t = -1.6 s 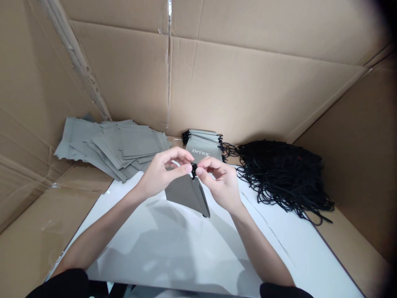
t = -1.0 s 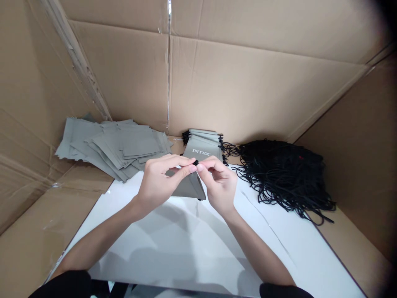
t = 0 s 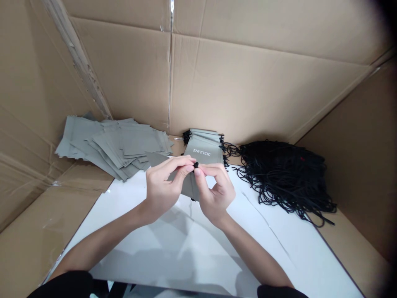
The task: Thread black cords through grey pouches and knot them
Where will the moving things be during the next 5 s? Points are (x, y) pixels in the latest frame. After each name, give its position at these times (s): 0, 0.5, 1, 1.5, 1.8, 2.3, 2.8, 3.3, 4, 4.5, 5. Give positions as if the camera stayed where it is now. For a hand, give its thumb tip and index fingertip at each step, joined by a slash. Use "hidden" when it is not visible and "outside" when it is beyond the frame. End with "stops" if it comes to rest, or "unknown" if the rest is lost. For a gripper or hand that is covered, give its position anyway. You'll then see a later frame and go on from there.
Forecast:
grey pouch with black drawstring: (187, 182) (186, 206) (192, 195) (187, 208) (185, 222) (195, 220) (193, 221) (184, 203) (200, 209) (210, 217) (213, 213)
left hand: (189, 165)/(195, 168) (192, 165)/(192, 170) (191, 170)/(191, 169) (191, 185)/(192, 189) (180, 196)/(183, 200) (185, 187)/(188, 192) (183, 189)/(185, 198) (184, 185)/(181, 184) (192, 199)/(168, 206) (197, 195)/(176, 215) (207, 197)/(188, 215)
right hand: (198, 171)/(196, 173) (200, 172)/(197, 188) (200, 177)/(200, 191) (198, 185)/(202, 201) (202, 193)/(212, 211) (186, 199)/(190, 177) (185, 200)/(197, 195) (185, 190)/(187, 193) (194, 204)/(192, 206) (209, 209)/(212, 218) (201, 207)/(219, 217)

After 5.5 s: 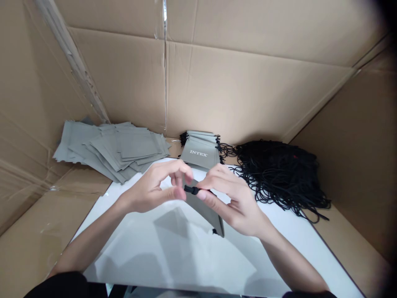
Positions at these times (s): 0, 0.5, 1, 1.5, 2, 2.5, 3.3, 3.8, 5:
grey pouch with black drawstring: (203, 207) (205, 225) (191, 235) (192, 210) (195, 208) (196, 216) (188, 255) (181, 260) (197, 211)
left hand: (192, 201)/(193, 187) (196, 208)/(193, 203) (192, 206)/(186, 203) (188, 187)/(187, 194) (189, 193)/(183, 199) (193, 192)/(186, 201) (194, 223)/(189, 198) (197, 218)/(194, 218) (194, 205)/(192, 205)
right hand: (200, 195)/(197, 200) (193, 199)/(196, 212) (196, 202)/(201, 216) (195, 197)/(192, 179) (195, 200)/(195, 197) (191, 196)/(195, 192) (202, 204)/(207, 220) (195, 212)/(202, 222) (193, 201)/(198, 207)

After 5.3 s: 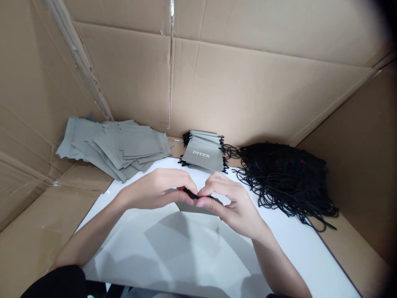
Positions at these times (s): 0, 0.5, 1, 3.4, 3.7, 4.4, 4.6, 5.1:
grey pouch with black drawstring: (195, 207) (188, 207) (178, 229) (200, 164) (196, 163) (197, 152) (198, 149) (202, 140)
flat grey INTEX pouch without cord: hidden hidden hidden (130, 140) (131, 140) (161, 144) (174, 194) (180, 204)
left hand: (193, 199)/(196, 202) (193, 204)/(190, 202) (189, 198)/(182, 203) (147, 156)/(144, 151) (149, 158)/(146, 152) (148, 146)/(150, 142) (165, 172)/(165, 173) (184, 157)/(183, 154)

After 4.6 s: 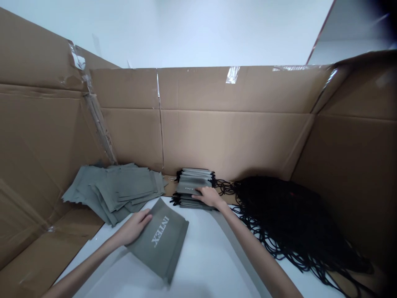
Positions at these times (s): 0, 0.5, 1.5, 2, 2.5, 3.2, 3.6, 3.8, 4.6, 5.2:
grey pouch with black drawstring: (192, 187) (196, 177) hidden hidden hidden hidden hidden hidden hidden hidden
flat grey INTEX pouch without cord: (159, 238) (153, 245) stops
bundle of corded grey pouches: (195, 182) (196, 180) (196, 182) (197, 179) (199, 180) (197, 179) (225, 162) (239, 154) (202, 249) (224, 274)
left hand: (151, 212)/(153, 213) (173, 196)/(173, 193) (193, 175)/(193, 172) (185, 187)/(186, 183) (188, 180)/(189, 177) (186, 187)/(186, 183) (187, 193)/(188, 188) (195, 180)/(201, 179) (188, 244)/(191, 239) unknown
right hand: (195, 195)/(196, 191) (201, 182)/(202, 180) (200, 186)/(201, 184) (204, 184)/(206, 183) (202, 186)/(204, 183) (206, 184)/(208, 183) (229, 170)/(231, 172) (243, 169)/(242, 170) (253, 275)/(235, 235) (244, 272)/(242, 264)

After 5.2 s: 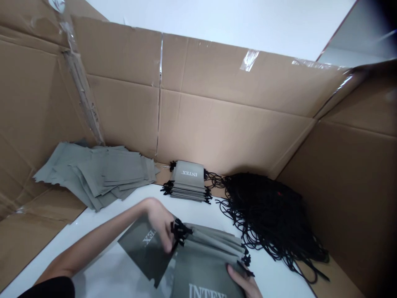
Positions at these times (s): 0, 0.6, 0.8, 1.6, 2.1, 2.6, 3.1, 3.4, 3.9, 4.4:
bundle of corded grey pouches: (208, 261) (200, 263) (201, 263) (199, 264) (199, 264) (199, 268) stops
grey pouch with black drawstring: hidden (190, 169) (190, 150) (191, 187) (189, 180) (189, 178) hidden hidden hidden hidden
grey pouch with black drawstring: hidden hidden hidden hidden hidden (189, 159) (191, 180) hidden hidden hidden
grey pouch with black drawstring: hidden hidden hidden hidden hidden hidden hidden (191, 170) (190, 177) (191, 179)
right hand: (228, 261)/(225, 252) (222, 263)/(220, 253) (222, 265)/(219, 255) (221, 269)/(219, 257) (221, 268)/(220, 257) (222, 267)/(220, 259) (222, 267)/(220, 258) (223, 268)/(220, 257) (223, 269)/(218, 260) (224, 269)/(220, 257)

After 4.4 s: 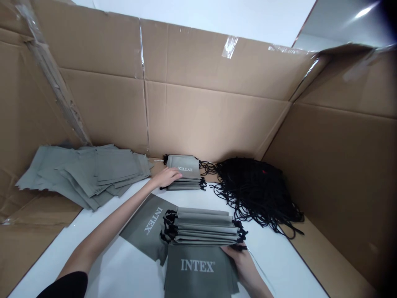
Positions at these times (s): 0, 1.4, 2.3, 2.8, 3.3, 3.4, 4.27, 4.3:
bundle of corded grey pouches: (200, 245) (187, 164) (190, 181) stops
left hand: (182, 177)/(182, 175) (176, 177)/(172, 152) (167, 173)/(170, 151) (193, 193)/(185, 174) (178, 174)/(168, 185) (172, 168)/(166, 178) (192, 195)/(185, 166) (192, 195)/(185, 165)
right hand: (221, 241)/(217, 233) (206, 176)/(216, 164) (191, 177)/(193, 172) (193, 175)/(188, 171) (188, 178)/(192, 173) (191, 177)/(196, 172) (186, 178)/(189, 173) (187, 178)/(189, 174)

